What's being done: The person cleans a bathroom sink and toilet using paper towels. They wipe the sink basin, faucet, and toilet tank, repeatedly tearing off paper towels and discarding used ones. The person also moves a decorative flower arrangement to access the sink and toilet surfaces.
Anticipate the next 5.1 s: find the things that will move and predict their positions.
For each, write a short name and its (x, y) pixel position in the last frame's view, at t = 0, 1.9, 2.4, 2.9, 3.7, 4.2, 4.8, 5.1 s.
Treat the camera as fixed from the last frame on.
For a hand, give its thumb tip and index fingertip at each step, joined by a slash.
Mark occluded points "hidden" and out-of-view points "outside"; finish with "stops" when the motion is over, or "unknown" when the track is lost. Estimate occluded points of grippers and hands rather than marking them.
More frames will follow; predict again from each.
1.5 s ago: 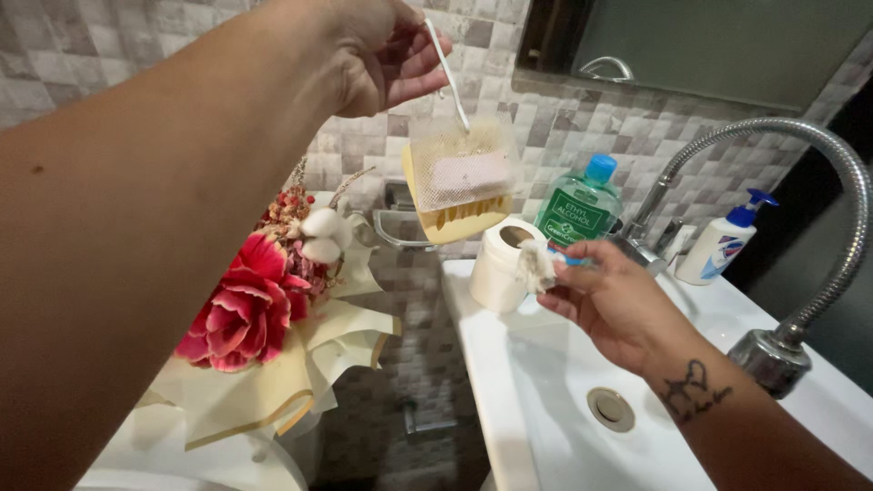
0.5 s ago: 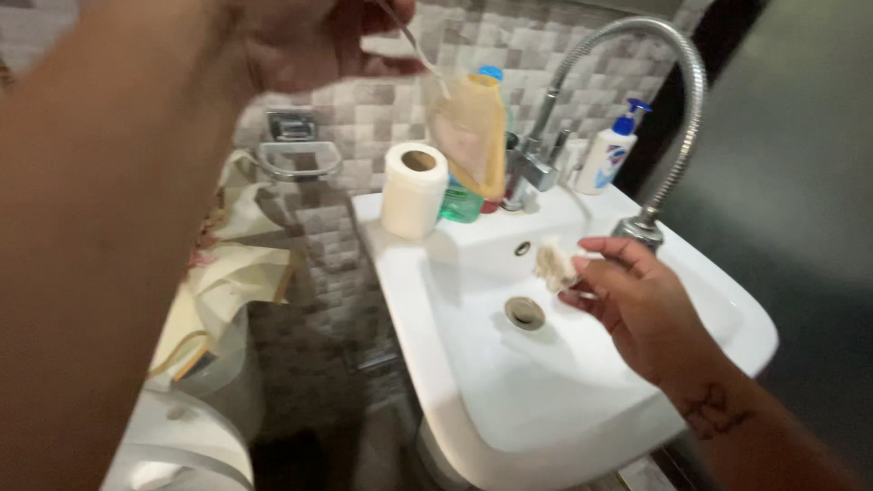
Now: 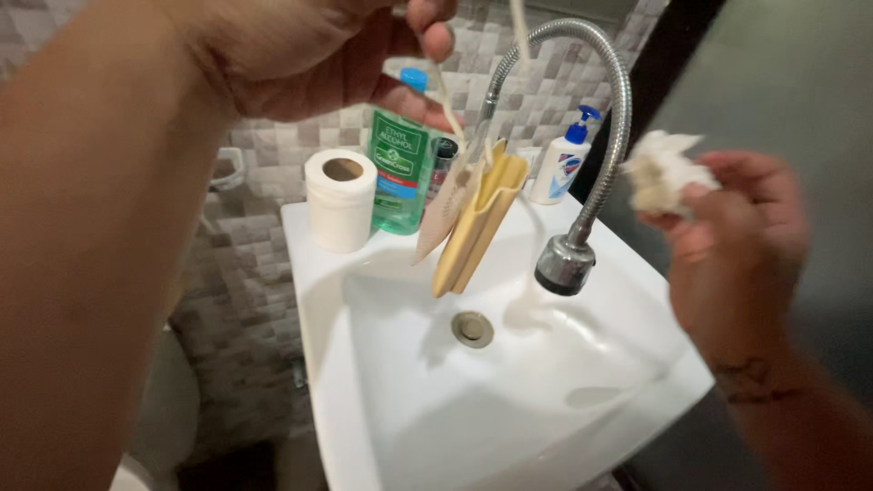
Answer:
yellow soap holder with mesh pouch on a string: (472, 218) (382, 179) (343, 181) (355, 195) (248, 242) (226, 241) (209, 225) (210, 233)
crumpled white tissue: (664, 175) hidden hidden hidden (501, 217) stops
right hand: (698, 190)/(711, 159) (365, 244)/(376, 170) (322, 263)/(350, 147) (352, 279)/(357, 140) (326, 179)/(328, 184) (282, 75)/(274, 87) (222, 123)/(223, 120) (229, 154)/(236, 152)

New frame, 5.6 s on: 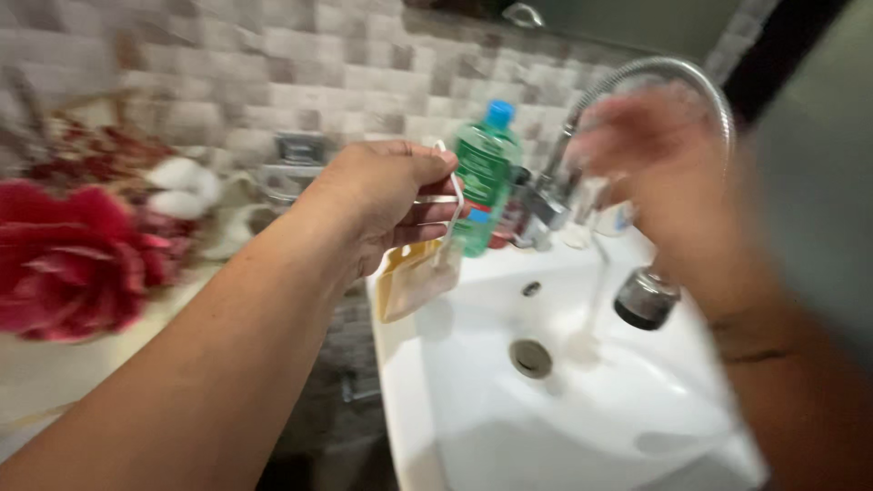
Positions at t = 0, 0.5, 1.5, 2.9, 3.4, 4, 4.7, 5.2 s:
yellow soap holder with mesh pouch on a string: (417, 278) (544, 310) (522, 317) (493, 307) (471, 293) (381, 284) (328, 331) (331, 339)
crumpled white tissue: (582, 243) (582, 243) (691, 258) (589, 237) (569, 233) (412, 219) (352, 213) (372, 174)
left hand: (445, 160)/(445, 174) (530, 190)/(537, 201) (535, 217)/(533, 224) (518, 203)/(517, 214) (457, 189)/(459, 199) (344, 140)/(354, 151) (310, 201)/(320, 219) (349, 234)/(343, 244)
right hand: (605, 159)/(608, 129) (589, 227)/(585, 217) (690, 267)/(699, 248) (577, 233)/(567, 227) (565, 244)/(556, 225) (416, 238)/(420, 217) (370, 199)/(373, 183) (400, 190)/(389, 157)

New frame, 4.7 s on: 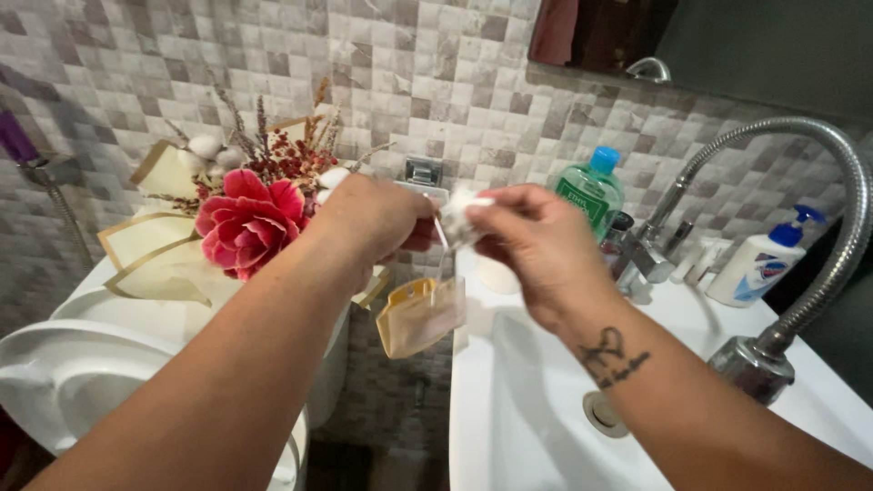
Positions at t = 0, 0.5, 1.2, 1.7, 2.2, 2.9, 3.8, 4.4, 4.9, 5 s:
yellow soap holder with mesh pouch on a string: (420, 316) (423, 320) (359, 330) (340, 323) (430, 296) (631, 368) (490, 288) (421, 297) (391, 290) (394, 272)
crumpled white tissue: (462, 215) (483, 187) (391, 194) (334, 192) (478, 226) (707, 284) (550, 212) (457, 206) (468, 221) (499, 194)
left hand: (428, 207)/(433, 223) (454, 236)/(447, 245) (330, 203)/(325, 217) (312, 203)/(315, 215) (452, 179)/(445, 190) (679, 235)/(666, 246) (510, 186)/(510, 193) (425, 176)/(430, 192) (411, 160)/(413, 179) (404, 150)/(405, 166)
right hand: (477, 211)/(481, 199) (504, 207)/(499, 179) (414, 209)/(408, 186) (349, 222)/(357, 196) (470, 229)/(482, 210) (745, 281)/(725, 253) (551, 218)/(545, 201) (442, 219)/(453, 193) (463, 230)/(465, 206) (502, 201)/(503, 185)

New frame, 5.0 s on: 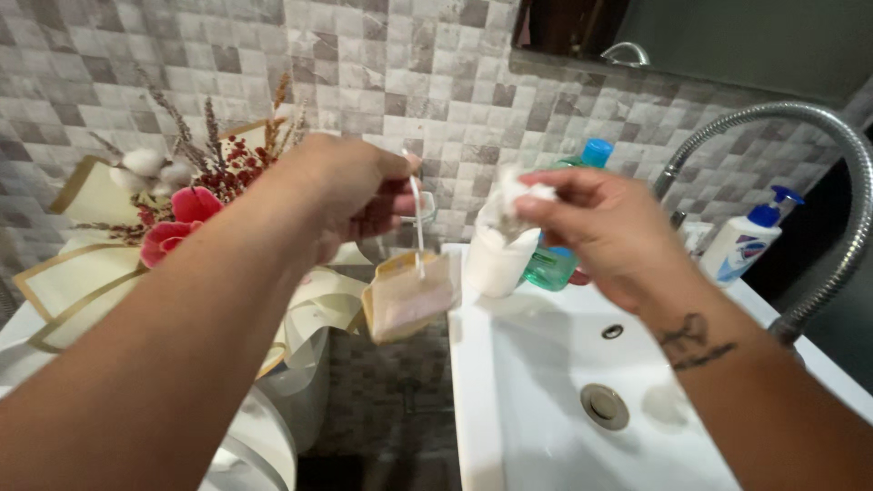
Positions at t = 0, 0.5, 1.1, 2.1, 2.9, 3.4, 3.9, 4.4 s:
yellow soap holder with mesh pouch on a string: (409, 296) (423, 281) (414, 274) (417, 283) (437, 273) (432, 278) (427, 284) (422, 289)
crumpled white tissue: (516, 202) (574, 272) (579, 316) (571, 359) (593, 358) (588, 361) (583, 362) (538, 362)
left hand: (411, 161)/(412, 178) (453, 199)/(452, 205) (428, 210)/(411, 197) (408, 244)/(378, 227) (446, 247)/(437, 252) (449, 255)/(441, 256) (459, 279)/(457, 275) (446, 417)/(448, 422)
right hand: (522, 210)/(517, 190) (598, 269)/(590, 252) (613, 310)/(599, 294) (610, 355)/(591, 336) (637, 357)/(617, 336) (630, 359)/(610, 342) (627, 364)/(606, 340) (587, 387)/(566, 349)

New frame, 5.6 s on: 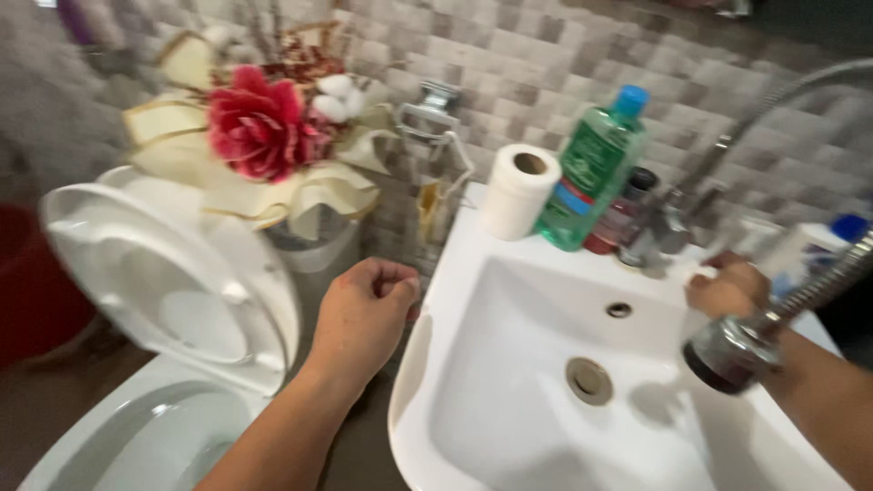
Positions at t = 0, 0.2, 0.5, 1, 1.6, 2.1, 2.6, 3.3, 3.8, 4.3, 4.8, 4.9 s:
flower arrangement in a blue-patterned pot: (262, 143) (262, 143) (262, 143) (262, 143) (258, 141) (272, 151) (303, 162) (280, 144) (275, 108) (154, 19) outside outside
left hand: (411, 281)/(414, 281) (348, 265)/(350, 262) (301, 241)/(305, 233) (105, 231)/(129, 229) (117, 226)/(141, 226) (173, 191)/(184, 186) (163, 194)/(180, 196) (136, 194)/(133, 186) (129, 179)/(135, 171) (111, 152)/(126, 152) outside outside
right hand: (695, 280)/(711, 267) (674, 276)/(696, 261) (597, 251)/(610, 229) (352, 203)/(330, 207) (315, 153)/(298, 175) (340, 210)/(335, 210) (330, 222)/(332, 207) (301, 227)/(312, 199) (298, 192)/(307, 168) (192, 130)/(227, 92) outside outside

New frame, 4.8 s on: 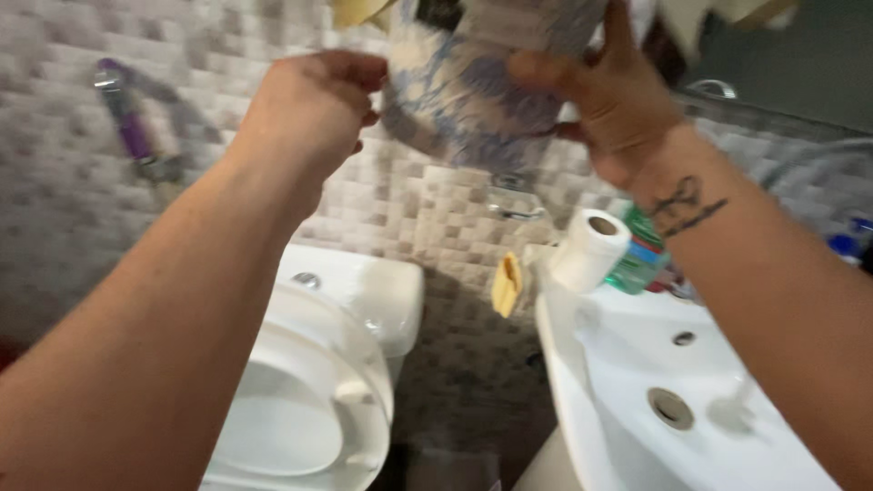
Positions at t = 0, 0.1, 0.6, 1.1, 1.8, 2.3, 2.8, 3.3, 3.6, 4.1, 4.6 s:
flower arrangement in a blue-patterned pot: (484, 55) (562, 48) outside outside outside outside outside outside stops
toilet paper roll: (589, 250) (589, 250) (589, 250) (589, 250) (589, 250) (589, 250) (589, 250) (589, 250) (589, 250) (594, 251) (691, 335)
left hand: (359, 106)/(390, 75) (425, 87)/(461, 61) outside outside outside outside outside outside (766, 424)/(739, 406) (632, 246)/(647, 232) (765, 324)/(709, 300)
right hand: (530, 87)/outside (620, 71)/outside outside outside outside outside outside outside outside/(872, 280) outside (790, 351)/(761, 273)

